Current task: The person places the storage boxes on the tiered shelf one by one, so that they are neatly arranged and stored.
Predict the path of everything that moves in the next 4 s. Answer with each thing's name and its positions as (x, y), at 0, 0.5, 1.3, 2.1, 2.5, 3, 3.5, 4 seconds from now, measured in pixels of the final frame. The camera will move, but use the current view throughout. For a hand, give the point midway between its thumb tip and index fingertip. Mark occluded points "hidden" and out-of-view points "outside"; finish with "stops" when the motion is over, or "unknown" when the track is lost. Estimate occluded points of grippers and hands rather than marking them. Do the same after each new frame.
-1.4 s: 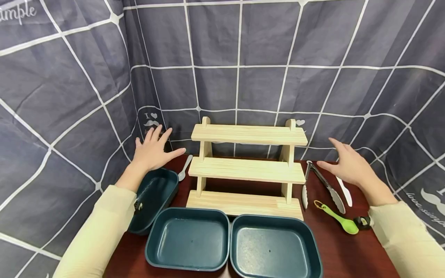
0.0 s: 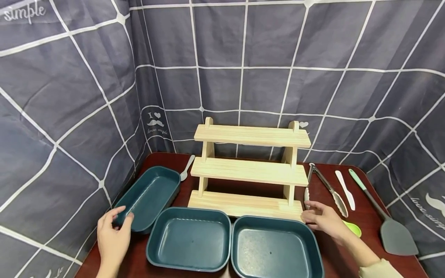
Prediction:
dark teal storage box: (147, 199) (147, 199) (147, 198) (147, 198) (146, 197) (144, 195) (148, 186) (156, 171)
left hand: (130, 210) (125, 223) (124, 223) (124, 223) (121, 223) (116, 221) (116, 211) (121, 194)

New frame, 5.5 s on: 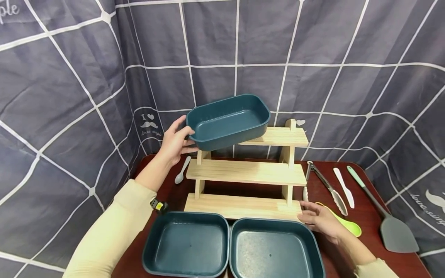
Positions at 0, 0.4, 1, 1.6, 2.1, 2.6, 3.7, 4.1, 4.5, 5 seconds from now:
dark teal storage box: (228, 122) (241, 116) (249, 120) stops
dark teal storage box: (187, 244) (187, 244) (187, 244) (187, 244) (187, 244) (187, 244) (187, 244) (187, 244) (185, 245) (181, 235)
left hand: (191, 123) (204, 112) (215, 111) (211, 110) (194, 126) (172, 179) (157, 231) (155, 233) (153, 234) (147, 229)

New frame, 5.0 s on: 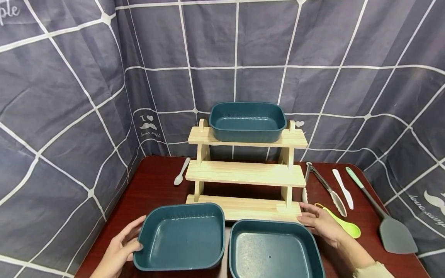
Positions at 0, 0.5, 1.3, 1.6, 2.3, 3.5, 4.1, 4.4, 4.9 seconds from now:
dark teal storage box: (181, 237) (186, 220) (215, 194) (227, 184) (246, 169) (248, 164) stops
left hand: (146, 231) (148, 216) (176, 187) (189, 177) (211, 160) (209, 157) (210, 199) (220, 222) (236, 240)

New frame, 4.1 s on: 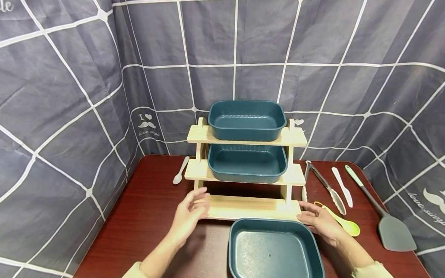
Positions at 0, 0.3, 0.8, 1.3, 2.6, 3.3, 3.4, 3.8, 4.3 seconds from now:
dark teal storage box: (273, 253) (273, 253) (273, 253) (274, 254) (262, 246) (249, 226) (248, 223) (246, 212) (245, 203)
left hand: (210, 198) (219, 221) (235, 239) (237, 242) (220, 234) (210, 217) (209, 213) (211, 203) (211, 193)

